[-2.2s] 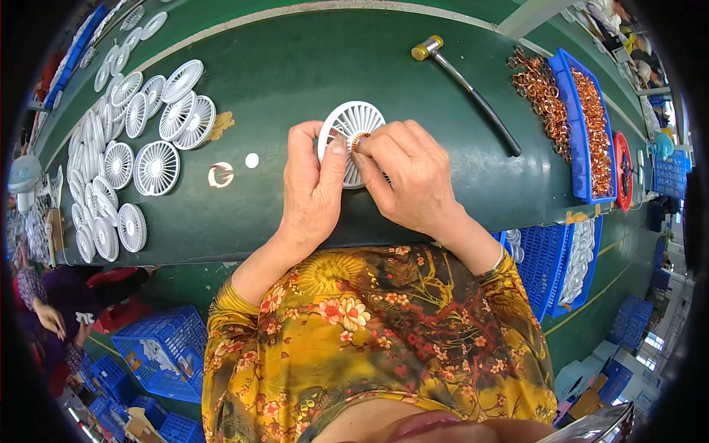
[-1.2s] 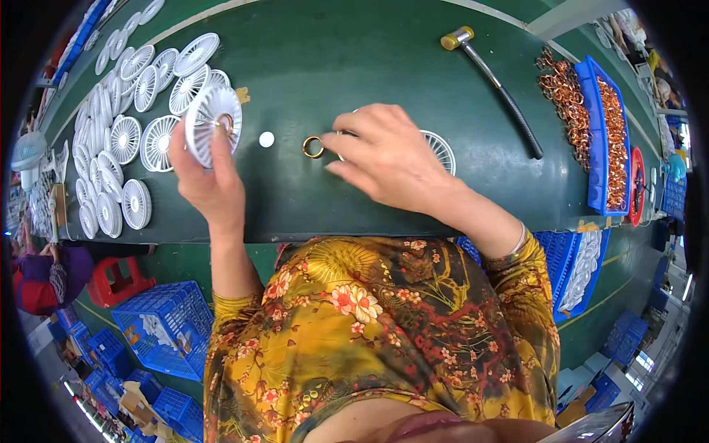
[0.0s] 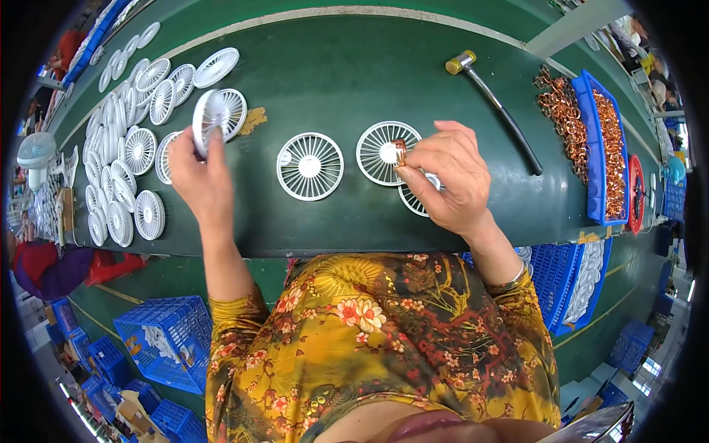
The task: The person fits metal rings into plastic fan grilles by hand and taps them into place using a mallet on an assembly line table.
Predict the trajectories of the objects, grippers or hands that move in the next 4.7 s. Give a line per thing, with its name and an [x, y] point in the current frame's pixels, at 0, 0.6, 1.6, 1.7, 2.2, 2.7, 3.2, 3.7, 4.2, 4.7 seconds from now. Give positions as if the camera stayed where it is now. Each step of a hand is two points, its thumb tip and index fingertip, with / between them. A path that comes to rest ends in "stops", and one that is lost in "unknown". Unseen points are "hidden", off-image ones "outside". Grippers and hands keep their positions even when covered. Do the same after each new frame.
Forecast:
white plastic fan grille: [208, 122] [369, 150] [505, 241] [509, 232] [489, 186] stops
white plastic fan grille: [227, 114] [227, 114] [227, 114] [227, 114] [227, 114] [251, 110] [381, 152] [377, 147] [394, 197] [283, 119]
copper metal ring: [400, 153] [379, 156] hidden hidden hidden hidden hidden hidden hidden hidden
copper metal ring: hidden hidden hidden hidden hidden [489, 126] [388, 156] [383, 152] hidden hidden
left hand: [217, 131]/[202, 128] [354, 162]/[351, 143] [475, 252]/[506, 234] [484, 243]/[515, 231] [350, 102]/[328, 64] [248, 109]/[244, 105] [355, 138]/[362, 119] [361, 140]/[361, 116] [379, 178]/[390, 155] [285, 135]/[279, 112]
right hand: [399, 169]/[409, 161] [381, 172]/[386, 166] [523, 103]/[525, 97] [528, 98]/[533, 96] [541, 104]/[542, 108] [481, 141]/[494, 137] [382, 177]/[394, 172] [378, 172]/[391, 165] [398, 215]/[400, 187] [532, 107]/[544, 107]

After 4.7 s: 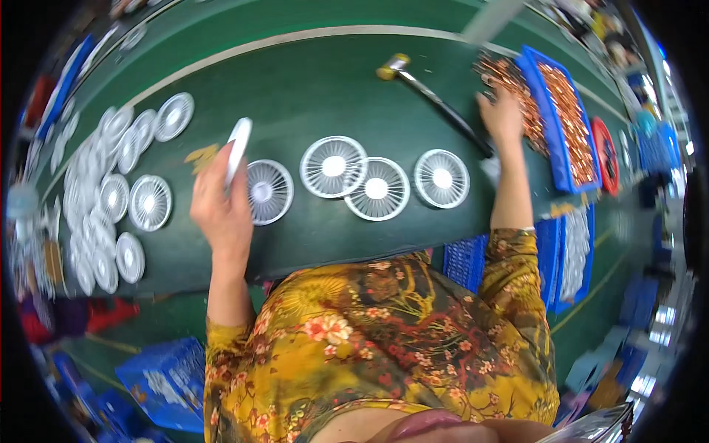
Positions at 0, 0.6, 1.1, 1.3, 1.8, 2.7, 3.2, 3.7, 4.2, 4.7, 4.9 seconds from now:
white plastic fan grille: [237, 151] [225, 166] stops
white plastic fan grille: [151, 203] [154, 197] [155, 205] [205, 163] [301, 151] [294, 147] [291, 140] [293, 137] [299, 136] [265, 128] [273, 127]
copper metal ring: hidden hidden [434, 103] [406, 126] [329, 183] [319, 176] [316, 185] [323, 170] [315, 170] [320, 173] [325, 168]
left hand: [241, 165]/[232, 145] [170, 195]/[133, 199] [156, 200]/[144, 201] [183, 178]/[186, 169] [266, 150]/[285, 144] [296, 165]/[285, 145] [295, 167]/[284, 149] [294, 172]/[284, 148] [298, 166]/[291, 154] [253, 158]/[256, 141] [253, 153]/[263, 145]
right hand: [482, 97]/[495, 93] [483, 98]/[491, 102] [434, 116]/[439, 111] [405, 145]/[412, 134] [334, 202]/[342, 191] [322, 190]/[330, 185] [321, 189]/[331, 185] [325, 176]/[333, 178] [319, 174]/[331, 176] [323, 181]/[334, 182] [329, 180]/[338, 178]

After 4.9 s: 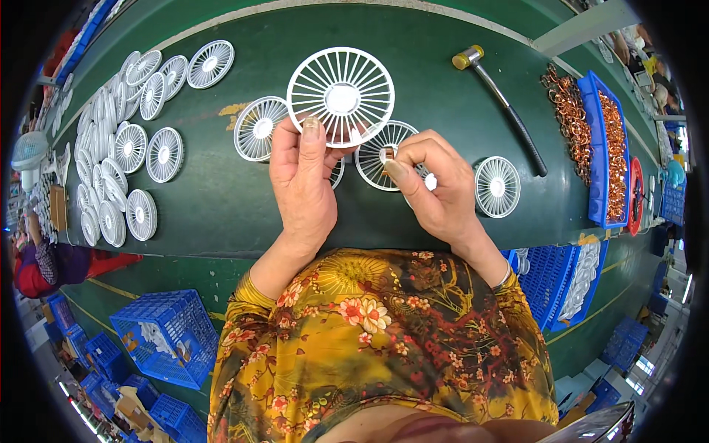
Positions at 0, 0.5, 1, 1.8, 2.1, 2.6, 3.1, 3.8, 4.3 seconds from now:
white plastic fan grille: [341, 97] [356, 101] [350, 101] [356, 114] [346, 118] [343, 116] [327, 114] [344, 118] [348, 120]
copper metal ring: [389, 155] [381, 156] [381, 158] [378, 164] [375, 170] [379, 157] [436, 99] stops
left hand: [304, 122]/[315, 114] [327, 130]/[334, 116] [326, 132]/[326, 122] [341, 136]/[343, 125] [349, 135]/[353, 130] [353, 132]/[356, 128] [345, 135]/[340, 121] [360, 142]/[347, 127] [365, 148]/[351, 127]
right hand: [388, 167]/[398, 167] [380, 170]/[392, 164] [379, 170]/[392, 168] [379, 174]/[390, 173] [376, 181]/[385, 179] [378, 173]/[388, 169] [409, 139]/[415, 122] [382, 153]/[385, 145] [389, 151]/[391, 142]

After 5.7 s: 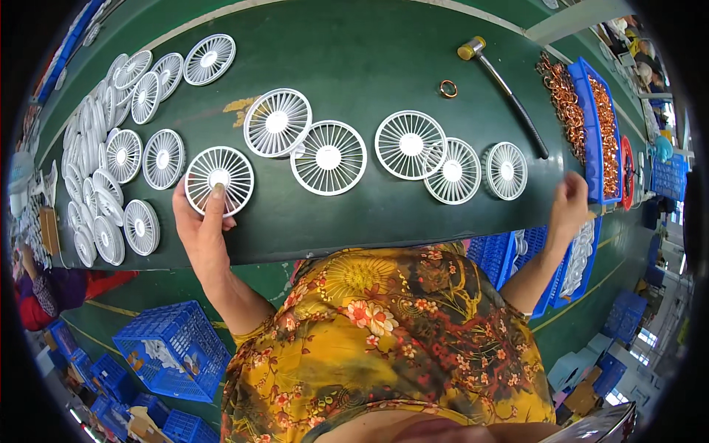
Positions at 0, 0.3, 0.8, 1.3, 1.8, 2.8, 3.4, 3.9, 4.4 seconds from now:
white plastic fan grille: [328, 157] [328, 157] [328, 157] [328, 157] [328, 157] [328, 157] [328, 157] [353, 160] [394, 194]
white plastic fan grille: [219, 181] [238, 159] [255, 152] [312, 188] [397, 213] [230, 179] [243, 191] stops
copper metal ring: [448, 89] [448, 89] [454, 87] [348, 211] [412, 231] hidden hidden hidden hidden
small white disc: [298, 151] [298, 151] [298, 151] [298, 151] [298, 151] [298, 151] [301, 153] [311, 208] hidden
left hand: [216, 186]/[201, 173] [241, 168]/[218, 150] [258, 159]/[233, 154] [276, 195]/[275, 166] [382, 215]/[371, 180] [234, 183]/[213, 161] [299, 188]/[293, 163] [308, 227]/[297, 209] [356, 217]/[369, 182]
right hand: [564, 182]/[570, 173] [462, 109]/[473, 103] [455, 92]/[467, 89] [367, 205]/[371, 193] [396, 222]/[407, 221] [508, 189]/[506, 176] [365, 218]/[357, 187] [346, 207]/[343, 172] [517, 118]/[527, 104]

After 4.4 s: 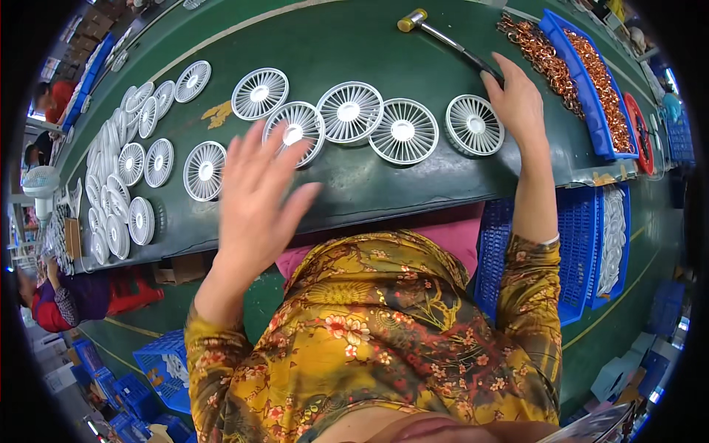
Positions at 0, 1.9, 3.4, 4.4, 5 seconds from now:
mallet with yellow head: [462, 51] [527, 151] [497, 153] [420, 150] [399, 164]
white plastic fan grille: [350, 112] [350, 112] [350, 112] [344, 132] [364, 112]
white plastic fan grille: [403, 131] [403, 131] [403, 133] [441, 105] [441, 105]
left hand: [305, 189]/[304, 146] [445, 340]/[393, 328] [407, 166]/[397, 74] [344, 163]/[327, 75] [290, 108]/[253, 48]
right hand: [483, 74]/[491, 58] [534, 198]/[528, 180] [517, 218]/[517, 185] [475, 199]/[467, 164] [454, 195]/[446, 170]

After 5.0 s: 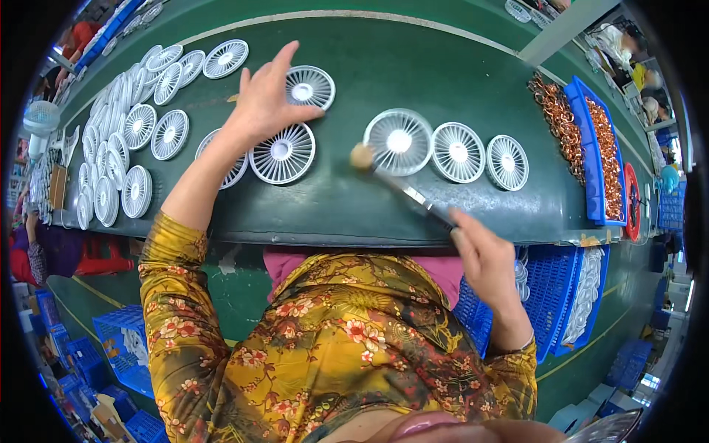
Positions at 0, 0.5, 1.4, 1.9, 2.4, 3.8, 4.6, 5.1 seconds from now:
mallet with yellow head: [415, 197] [441, 154] [398, 153] [368, 165] [303, 165] [416, 6] [445, 64] [442, 60]
white plastic fan grille: [281, 151] [281, 151] [299, 162] [317, 141] outside stops
white plastic fan grille: [398, 142] [430, 91] [430, 91] [430, 91] [430, 91] hidden hidden hidden
white plastic fan grille: [304, 91] [361, 138] [388, 118] [388, 118] [388, 118] hidden hidden hidden
white plastic fan grille: [222, 158] [222, 158] [222, 158] [228, 160] [254, 176] outside outside outside
left hand: [318, 115]/[298, 43] [362, 167]/[354, 76] [305, 196]/[282, 105] [253, 185]/[216, 114] [277, 199]/[229, 128] [352, 13]/[343, 2] [221, 9]/[207, 7] [214, 31]/[190, 45]
right hand: [458, 234]/[456, 211] [479, 212]/[478, 182] [447, 215]/[439, 182] [431, 197]/[421, 175] [367, 201]/[355, 171] [430, 37]/[445, 41] [470, 82]/[483, 81] [469, 78]/[483, 81]

